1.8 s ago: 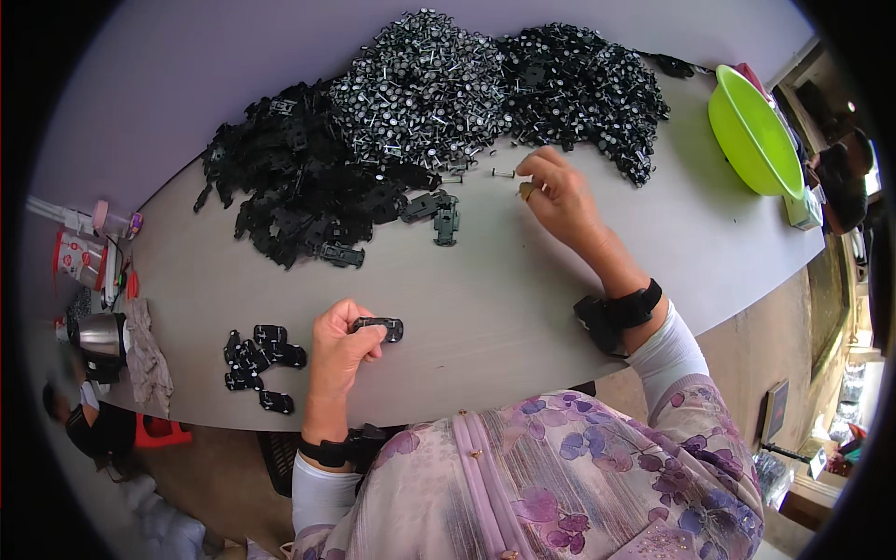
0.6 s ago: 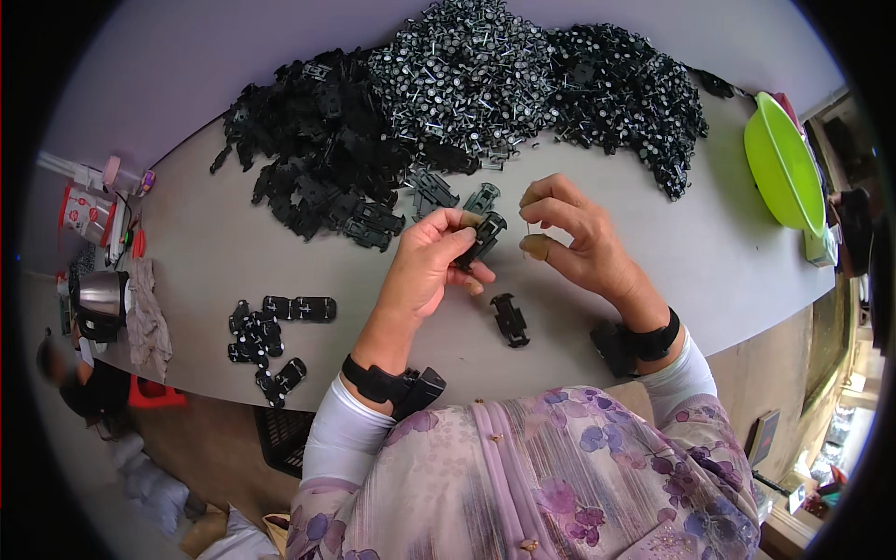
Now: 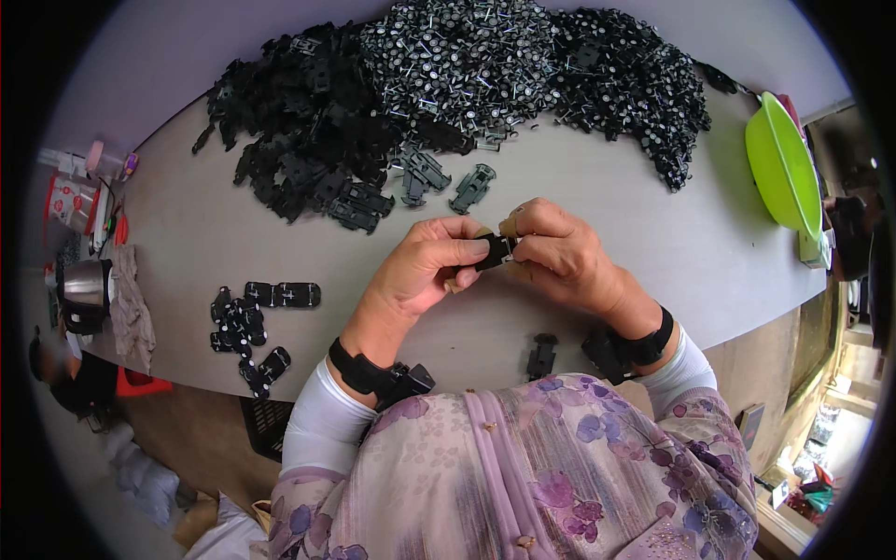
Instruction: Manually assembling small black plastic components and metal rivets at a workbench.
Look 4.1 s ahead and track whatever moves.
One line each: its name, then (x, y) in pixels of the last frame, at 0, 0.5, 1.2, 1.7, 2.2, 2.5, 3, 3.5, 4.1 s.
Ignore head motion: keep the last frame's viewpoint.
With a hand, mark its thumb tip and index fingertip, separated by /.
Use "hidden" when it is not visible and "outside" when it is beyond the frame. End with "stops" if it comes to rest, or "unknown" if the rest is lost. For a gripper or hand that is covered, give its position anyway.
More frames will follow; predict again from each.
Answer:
black toy car chassis: (490, 252) (477, 244) (486, 242) (486, 239) (483, 236) (484, 237) (489, 245) (494, 255) (313, 313)
metal axle with wheels: (508, 249) (486, 240) (495, 237) (495, 235) (491, 233) hidden hidden hidden hidden
small wheeled motor unit: hidden hidden hidden (570, 200) (529, 228) (517, 229) (497, 242) (494, 254) hidden
left hand: (484, 242)/(487, 242) (470, 239)/(475, 236) (473, 237)/(478, 234) (476, 234)/(484, 230) (472, 229)/(482, 225) (470, 216)/(486, 227) (475, 227)/(492, 236) (487, 240)/(490, 260) (321, 307)/(304, 312)
right hand: (514, 266)/(518, 258) (667, 166)/(670, 145) (603, 193)/(601, 163) (591, 187)/(586, 178) (552, 222)/(551, 217) (540, 238)/(531, 229) (512, 261)/(511, 249) (504, 275)/(506, 264) (564, 246)/(560, 232)

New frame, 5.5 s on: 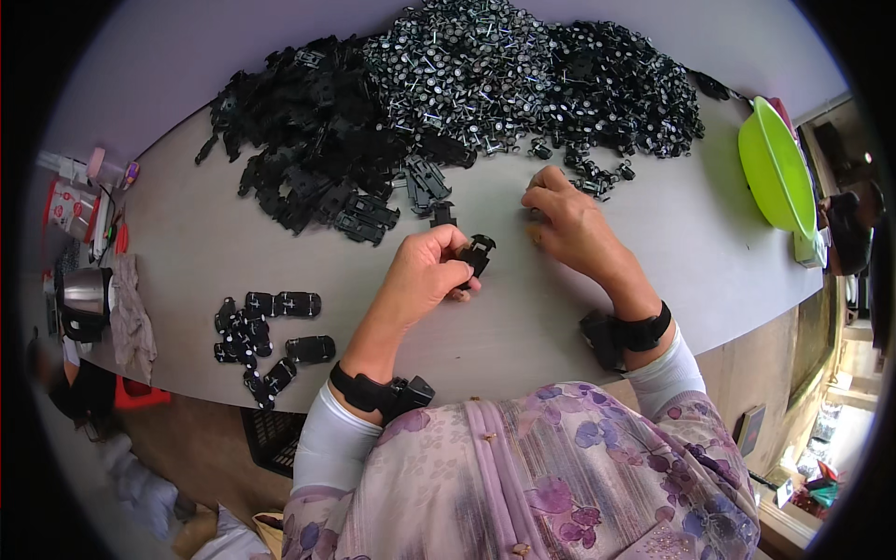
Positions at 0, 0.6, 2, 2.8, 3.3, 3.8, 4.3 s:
black toy car chassis: (473, 259) (477, 274) (483, 271) (495, 274) (494, 270) (498, 258) (489, 260)
left hand: (472, 269)/(471, 265) (471, 274)/(474, 264) (481, 268)/(480, 265) (491, 271)/(494, 269) (489, 265)/(495, 260) (475, 241)/(498, 248) (473, 249)/(479, 259)
right hand: (541, 224)/(530, 206) (473, 221)/(463, 199) (505, 283)/(511, 278) (588, 209)/(580, 196) (567, 206)/(570, 197) (541, 247)/(534, 241) (515, 266)/(517, 259)

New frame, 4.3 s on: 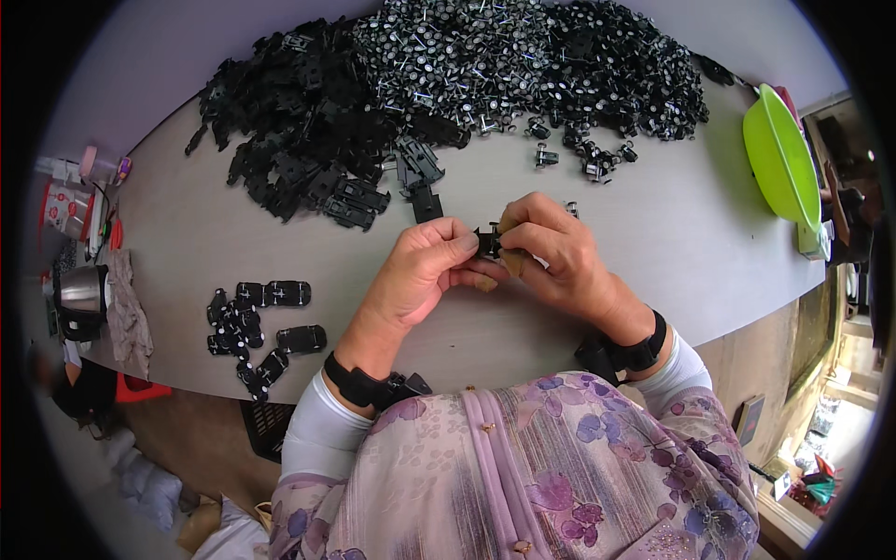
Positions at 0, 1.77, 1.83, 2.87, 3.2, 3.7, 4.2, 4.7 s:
black toy car chassis: (426, 206) (434, 190) (436, 196) (446, 223) (462, 229) (473, 242) (485, 246) (482, 241)
black toy car chassis: (484, 245) (288, 310) stops
left hand: (468, 233)/(475, 244) (434, 210)/(421, 190) (437, 209)/(425, 187) (449, 227)/(448, 206) (457, 222)/(464, 217) (468, 232)/(477, 230) (476, 236)/(486, 235) (471, 228)/(484, 226)
right hand: (512, 251)/(514, 244) (515, 186)/(506, 178) (523, 200)/(516, 190) (535, 222)/(535, 216) (525, 238)/(522, 231) (502, 256)/(501, 251) (552, 239)/(552, 217) (579, 246)/(572, 238)

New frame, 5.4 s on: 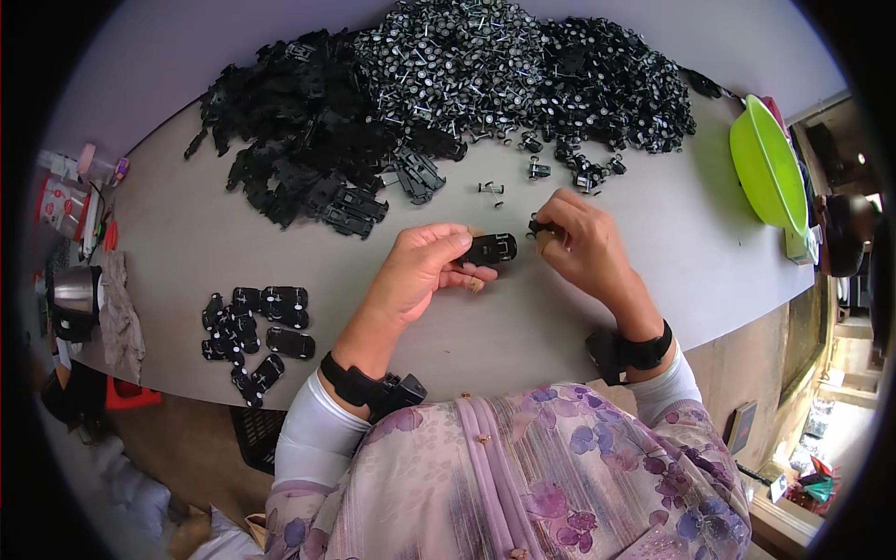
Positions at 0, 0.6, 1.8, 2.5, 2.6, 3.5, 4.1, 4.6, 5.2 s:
black toy car chassis: (487, 249) (481, 255) (313, 324) hidden hidden hidden hidden hidden hidden
black toy car chassis: hidden hidden hidden hidden (393, 168) (476, 252) (482, 255) (483, 256) (477, 244)
metal axle with wheels: (490, 188) (490, 188) hidden hidden hidden (513, 232) (496, 251) (492, 247) (488, 242)
small wheeled motor unit: (539, 227) (490, 251) hidden hidden hidden hidden hidden hidden hidden
small wheeled motor unit: (538, 168) (538, 168) (538, 168) (538, 168) (538, 168) (538, 168) (538, 168) (538, 168) (533, 224)
left hand: (469, 232)/(485, 236) (467, 240)/(483, 250) (318, 324)/(302, 327) (396, 172)/(387, 131) (394, 177)/(388, 148) (469, 254)/(478, 238) (481, 245)/(482, 250) (477, 239)/(477, 245) (470, 230)/(480, 229)
right hand: (553, 233)/(548, 223) (505, 267)/(500, 254) (501, 200)/(488, 189) (523, 214)/(511, 202) (524, 217)/(514, 204) (512, 251)/(507, 231) (507, 271)/(508, 260) (498, 267)/(503, 254) (539, 226)/(533, 211)

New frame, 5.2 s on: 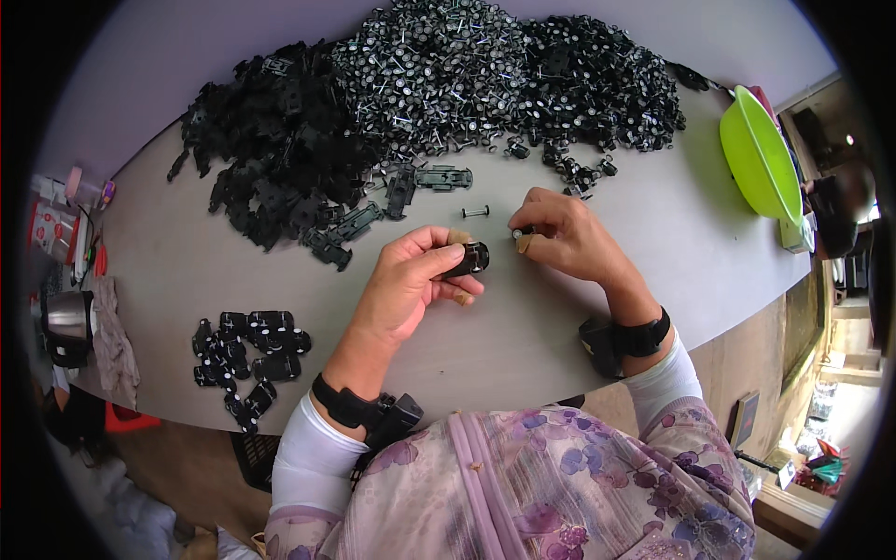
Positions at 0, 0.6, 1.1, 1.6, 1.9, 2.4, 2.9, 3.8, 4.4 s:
black toy car chassis: (465, 259) (465, 258) (461, 256) (471, 265) (441, 290) (264, 321) hidden hidden hidden
black toy car chassis: (329, 251) (329, 251) (329, 251) (329, 251) (329, 251) (329, 251) (331, 249) (472, 259) (477, 277)
metal axle with wheels: (475, 211) (475, 211) (475, 211) (475, 211) (475, 211) (488, 224) (488, 233) (487, 254) (493, 275)
small wheeled motor unit: (522, 234) (528, 227) (473, 252) (476, 262) hidden hidden hidden hidden hidden
left hand: (458, 245)/(468, 242) (451, 240)/(470, 242) (440, 229)/(473, 243) (461, 246)/(472, 263) (456, 296)/(427, 301) (282, 314)/(259, 291) (330, 249)/(302, 198) (475, 263)/(472, 251) (472, 270)/(474, 269)
right hand: (529, 235)/(522, 220) (543, 223)/(541, 211) (493, 269)/(487, 261) (494, 273)/(496, 272) (472, 300)/(467, 294) (483, 227)/(487, 220) (511, 232)/(505, 221) (498, 272)/(498, 263) (496, 297)/(503, 291)

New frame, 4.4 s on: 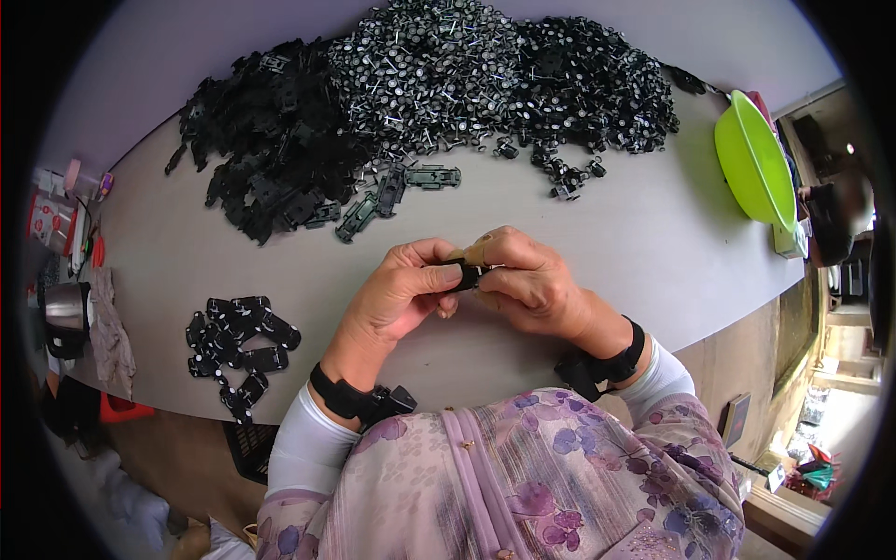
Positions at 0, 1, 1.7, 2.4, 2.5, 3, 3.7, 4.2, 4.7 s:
black toy car chassis: (461, 274) (463, 258) (462, 267) (285, 314) (285, 312) (290, 302) stops
black toy car chassis: (433, 176) (433, 176) (433, 176) (433, 176) (433, 176) (431, 212) (436, 242) (440, 244) (451, 257)
left hand: (456, 268)/(459, 267) (447, 233)/(472, 244) (458, 249)/(456, 268) (287, 315)/(265, 304) (315, 280)/(294, 258) (429, 224)/(418, 204) (438, 242)/(440, 237) (440, 247)/(441, 237) (450, 258)/(448, 254)
right hand: (479, 294)/(486, 288) (497, 261)/(505, 254) (480, 275)/(478, 272) (476, 170)/(461, 156) (473, 170)/(458, 159) (479, 188)/(462, 171) (487, 218)/(470, 194) (510, 226)/(503, 199) (511, 246)/(501, 222)

